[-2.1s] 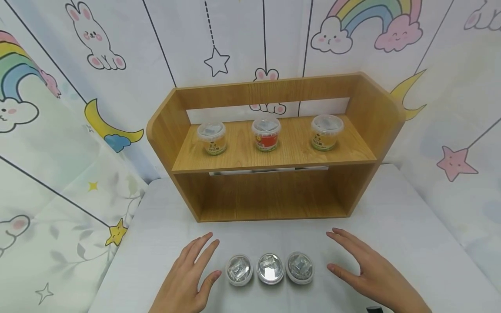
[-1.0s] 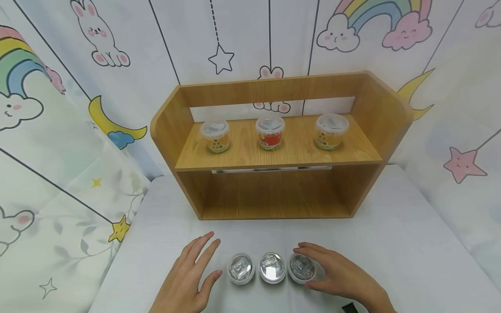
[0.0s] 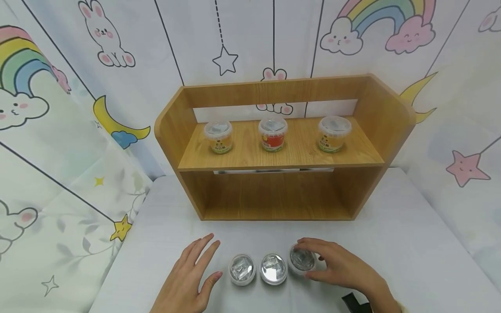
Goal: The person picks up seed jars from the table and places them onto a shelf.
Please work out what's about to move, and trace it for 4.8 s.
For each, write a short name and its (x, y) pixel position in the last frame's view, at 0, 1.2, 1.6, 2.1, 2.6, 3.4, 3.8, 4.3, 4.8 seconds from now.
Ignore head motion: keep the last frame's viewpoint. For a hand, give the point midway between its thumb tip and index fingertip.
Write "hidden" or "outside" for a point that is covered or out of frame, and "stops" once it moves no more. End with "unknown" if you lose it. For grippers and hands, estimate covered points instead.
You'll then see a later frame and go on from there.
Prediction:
small seed jar with foil lid: (302, 260) (259, 201) (245, 194) (236, 193) (232, 195) (228, 196) stops
right hand: (301, 265) (260, 205) (245, 198) (234, 196) (230, 197) (226, 198) (226, 199) (233, 193) (248, 195)

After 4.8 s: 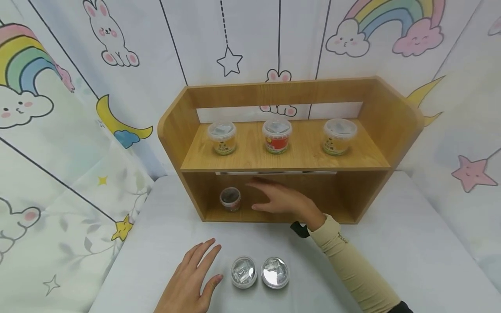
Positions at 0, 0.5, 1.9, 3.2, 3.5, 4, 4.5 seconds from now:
left hand: (223, 262) (227, 262) (230, 263) (235, 267) (237, 268) (249, 274) (254, 278)
right hand: (250, 197) (266, 205) (320, 246) (328, 265) stops

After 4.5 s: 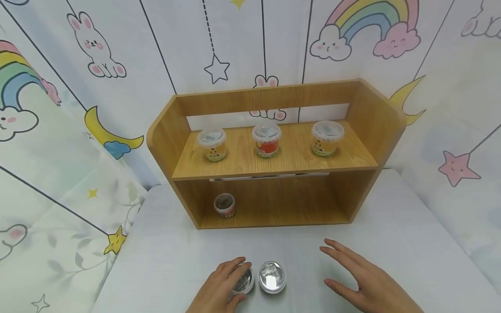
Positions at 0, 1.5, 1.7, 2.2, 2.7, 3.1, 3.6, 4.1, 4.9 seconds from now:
small seed jar with foil lid: (240, 279) (241, 236) (248, 225) (262, 202) (266, 202) stops
left hand: (250, 283) (250, 242) (256, 231) (267, 205) (273, 201) stops
right hand: (322, 267) (329, 268) (329, 269) (331, 268) stops

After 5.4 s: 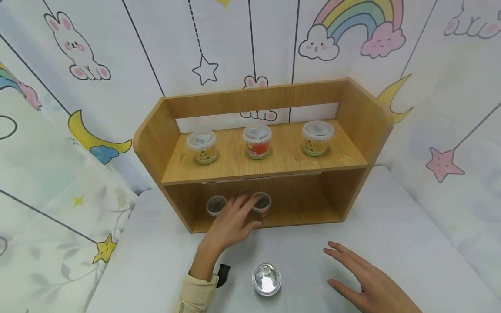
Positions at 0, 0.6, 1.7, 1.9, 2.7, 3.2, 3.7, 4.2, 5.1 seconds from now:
left hand: (261, 211) (248, 227) (233, 256) (230, 264) (227, 271) stops

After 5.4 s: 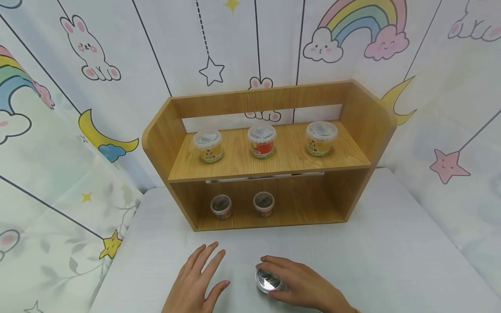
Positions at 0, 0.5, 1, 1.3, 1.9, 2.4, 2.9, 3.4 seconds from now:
small seed jar with foil lid: (269, 278) (270, 276) (287, 246) (296, 225) (305, 197) stops
right hand: (263, 283) (265, 283) (282, 252) (293, 230) (302, 198) stops

